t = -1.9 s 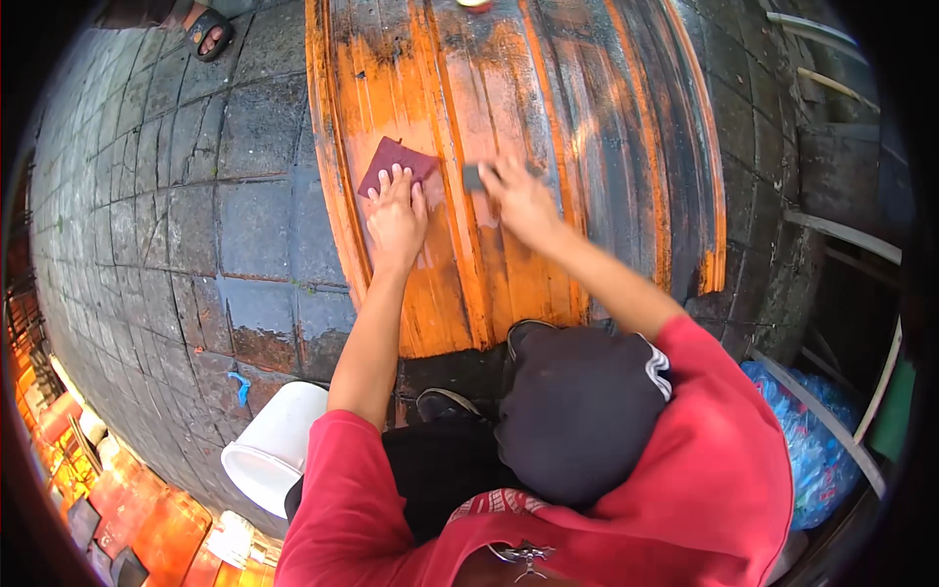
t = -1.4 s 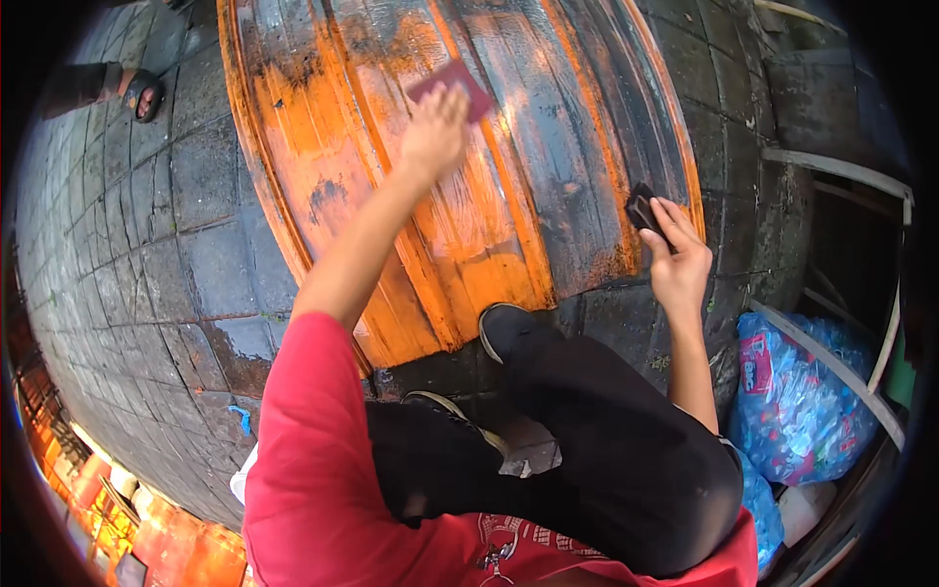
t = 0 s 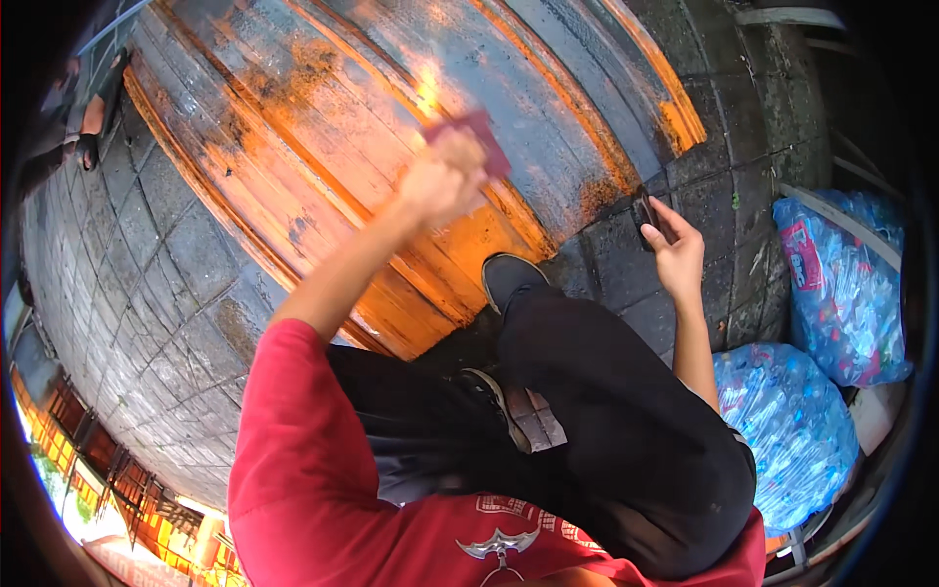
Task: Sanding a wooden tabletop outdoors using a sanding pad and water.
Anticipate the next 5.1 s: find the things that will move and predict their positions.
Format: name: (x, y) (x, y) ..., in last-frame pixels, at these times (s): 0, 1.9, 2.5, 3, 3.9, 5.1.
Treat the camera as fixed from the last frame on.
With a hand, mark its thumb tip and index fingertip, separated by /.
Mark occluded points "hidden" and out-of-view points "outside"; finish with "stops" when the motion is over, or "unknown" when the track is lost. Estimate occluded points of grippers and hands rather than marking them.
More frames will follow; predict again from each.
maroon scouring pad: (469, 145) (500, 184) (519, 200) (508, 191) (424, 102) (461, 147)
small black scrub brush: (648, 222) (647, 236) (636, 224) (643, 241) (625, 237) (550, 222)
left hand: (486, 174)/(477, 148) (487, 202)/(506, 189) (517, 213)/(522, 201) (498, 207)/(519, 196) (423, 121)/(436, 112) (454, 159)/(466, 140)
right hand: (646, 228)/(652, 200) (647, 236)/(655, 211) (638, 226)/(646, 201) (648, 247)/(655, 225) (622, 241)/(629, 215) (563, 238)/(548, 212)

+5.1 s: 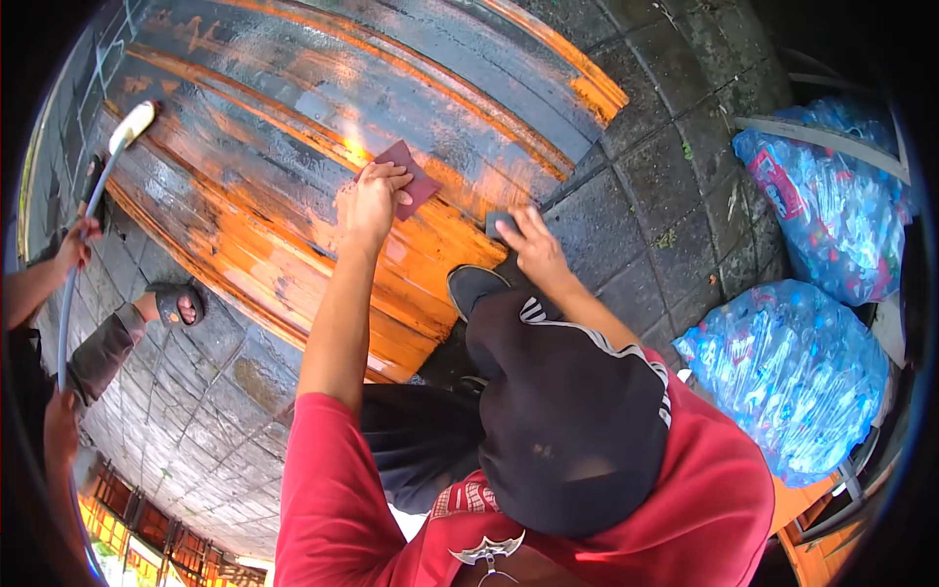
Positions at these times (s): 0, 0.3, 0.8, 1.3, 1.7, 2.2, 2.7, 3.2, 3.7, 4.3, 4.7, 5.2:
maroon scouring pad: (402, 179) (403, 178) (424, 181) (311, 209) (277, 533) (391, 506) (359, 521) (317, 300) (351, 287) (288, 258) (388, 329) (391, 333)
small black scrub brush: (502, 225) (516, 227) (517, 193) (492, 209) (390, 191) (256, 408) (421, 241) (541, 217) (552, 185) (563, 208) (571, 192) (586, 204)
left hand: (398, 191)/(404, 171) (401, 192)/(408, 171) (419, 202)/(425, 179) (307, 217)/(305, 205) (268, 538)/(263, 526) (380, 506)/(379, 498) (341, 528)/(336, 515) (329, 296)/(302, 292) (361, 279)/(328, 271) (313, 264)/(280, 258) (411, 328)/(374, 322) (411, 324)/(372, 324)
right hand: (519, 236)/(496, 216) (533, 231)/(519, 213) (509, 201)/(495, 177) (502, 217)/(486, 202) (393, 194)/(369, 158) (251, 423)/(223, 402) (418, 249)/(380, 208) (549, 219)/(522, 177) (557, 184)/(539, 147) (564, 213)/(543, 163) (582, 194)/(563, 151) (599, 207)/(581, 153)

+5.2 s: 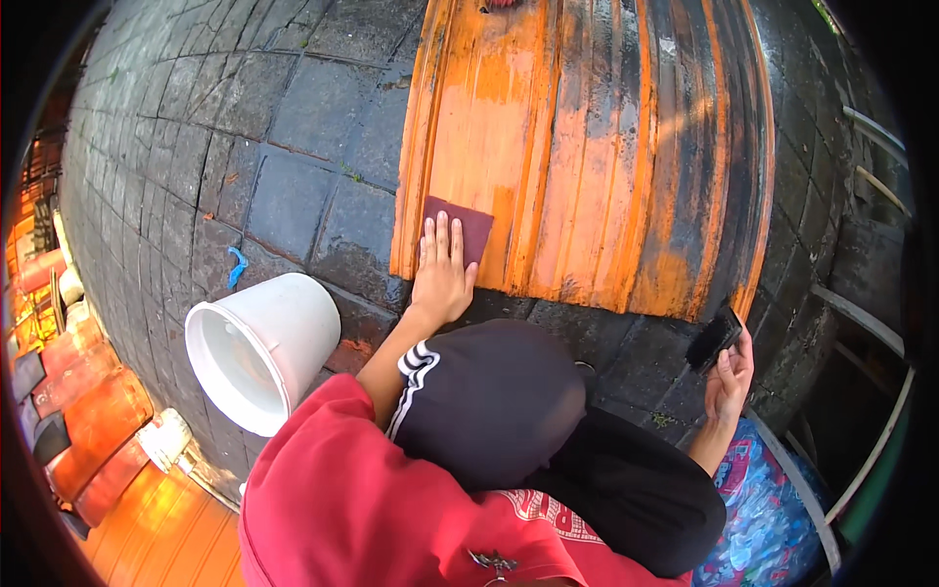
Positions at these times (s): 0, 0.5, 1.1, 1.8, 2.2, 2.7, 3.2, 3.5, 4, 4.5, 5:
maroon scouring pad: (456, 232) (457, 236) (450, 254) (385, 176) (404, 243) (388, 152) (379, 146) (394, 291) (194, 385) (241, 316) (213, 346)
small black scrub brush: (713, 339) (705, 358) (692, 322) (701, 336) (682, 325) (693, 318) (692, 320) (694, 322) (357, 228) (401, 203) (619, 281)
left hand: (478, 249)/(456, 207) (471, 252)/(453, 210) (464, 268)/(437, 229) (383, 200)/(373, 175) (410, 245)/(399, 220) (427, 178)/(393, 138) (413, 166)/(391, 142) (395, 311)/(387, 293) (190, 415)/(183, 381) (243, 335)/(240, 322) (195, 356)/(194, 319)
right hand: (727, 348)/(739, 314) (715, 366)/(730, 330) (702, 331)/(713, 296) (712, 344)/(723, 316) (696, 331)/(707, 299) (704, 329)/(713, 298) (708, 330)/(718, 298) (703, 330)/(717, 289) (355, 222)/(319, 179) (393, 176)/(371, 176) (605, 267)/(592, 260)

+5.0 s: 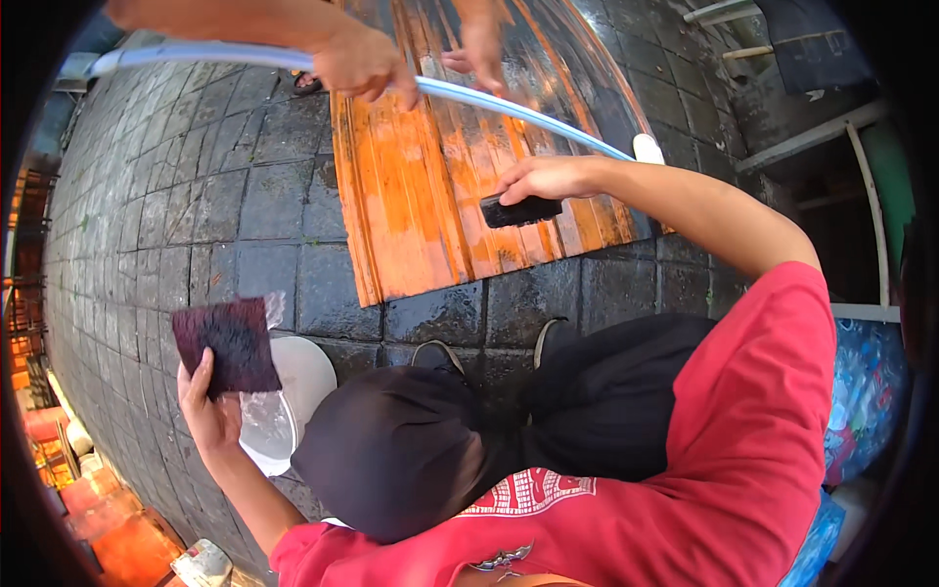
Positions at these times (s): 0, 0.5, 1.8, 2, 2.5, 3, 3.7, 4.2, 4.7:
maroon scouring pad: (227, 346) (587, 208) (659, 244) (651, 224) (653, 211) (642, 147) (633, 123) (641, 220) (620, 167)
small black scrub brush: (521, 208) (570, 246) (580, 265) stops
left hand: (212, 351)/(212, 326) (573, 225)/(590, 209) (544, 210)/(533, 201) (511, 235)/(501, 208) (505, 257)/(492, 214) (516, 263)/(502, 217) (515, 267)/(495, 218) (514, 263)/(497, 216) (511, 254)/(499, 212)
right hand: (505, 204)/(500, 211) (581, 229)/(566, 226) (676, 249)/(674, 236) (633, 234)/(644, 225) (627, 219)/(649, 205) (627, 154)/(639, 149) (605, 124)/(620, 126) (632, 230)/(635, 217) (609, 181)/(613, 168)

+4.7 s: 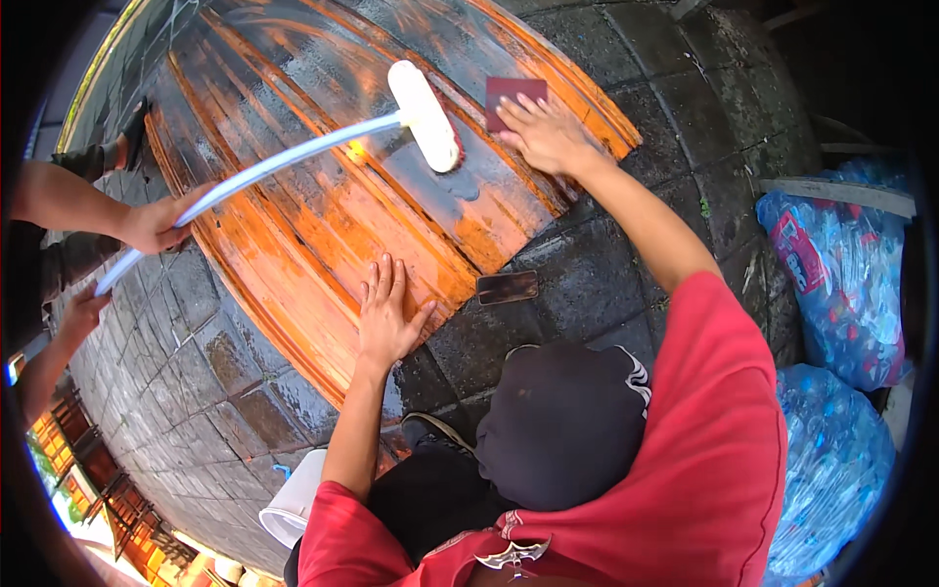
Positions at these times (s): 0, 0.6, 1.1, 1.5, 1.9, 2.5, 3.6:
maroon scouring pad: (516, 106) (553, 133) (611, 130) (607, 134) (583, 143) (602, 135) (574, 107)
left hand: (434, 300)/(399, 257) (291, 425)/(280, 410) (292, 426)/(284, 417) (307, 419)/(296, 411) (312, 439)/(303, 434) (314, 425)/(308, 419) (318, 422)/(312, 415)
right hand: (509, 136)/(510, 109) (544, 164)/(539, 136) (592, 158)/(598, 134) (594, 153)/(597, 133) (579, 147)/(592, 128) (603, 143)/(604, 136) (580, 125)/(570, 117)

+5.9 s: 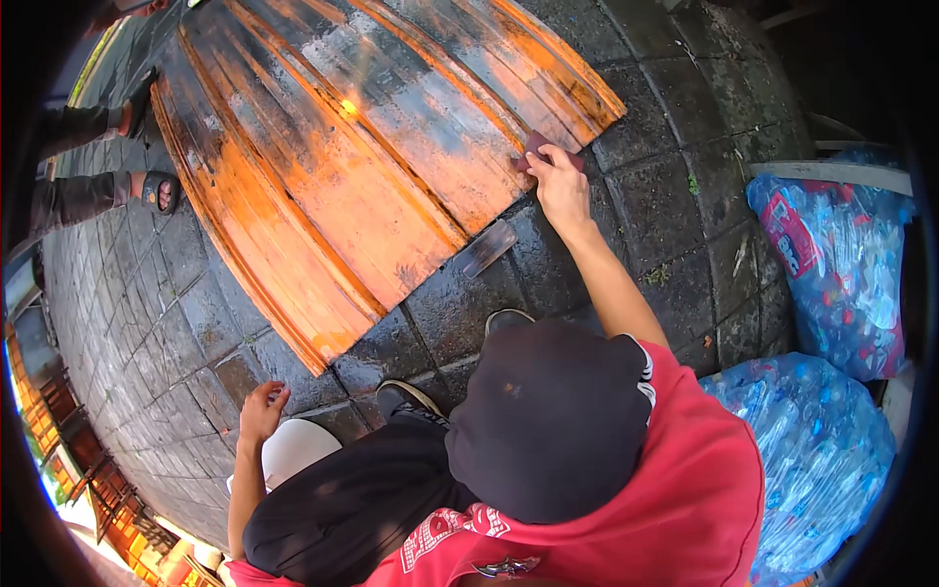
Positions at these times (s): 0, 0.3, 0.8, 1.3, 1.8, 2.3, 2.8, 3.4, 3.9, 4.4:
maroon scouring pad: (546, 156) (441, 71) (552, 165) (386, 36) (502, 109) (376, 13) (446, 69) (406, 48) outside (507, 119)
left hand: (286, 390)/(281, 386) (284, 390)/(281, 387) (282, 386)/(280, 380) (280, 412)/(278, 410) (298, 319)/(296, 307) (402, 228)/(384, 195) (414, 244)/(397, 210) (412, 246)/(399, 214) (411, 247)/(398, 214) (408, 237)/(396, 206)
right hand: (530, 173)/(527, 161) (449, 73)/(451, 71) (550, 178)/(543, 167) (394, 29)/(396, 35) (492, 113)/(486, 104) (378, 8)/(382, 9) (450, 64)/(444, 65) (414, 41)/(410, 46) outside (507, 135)/(493, 131)

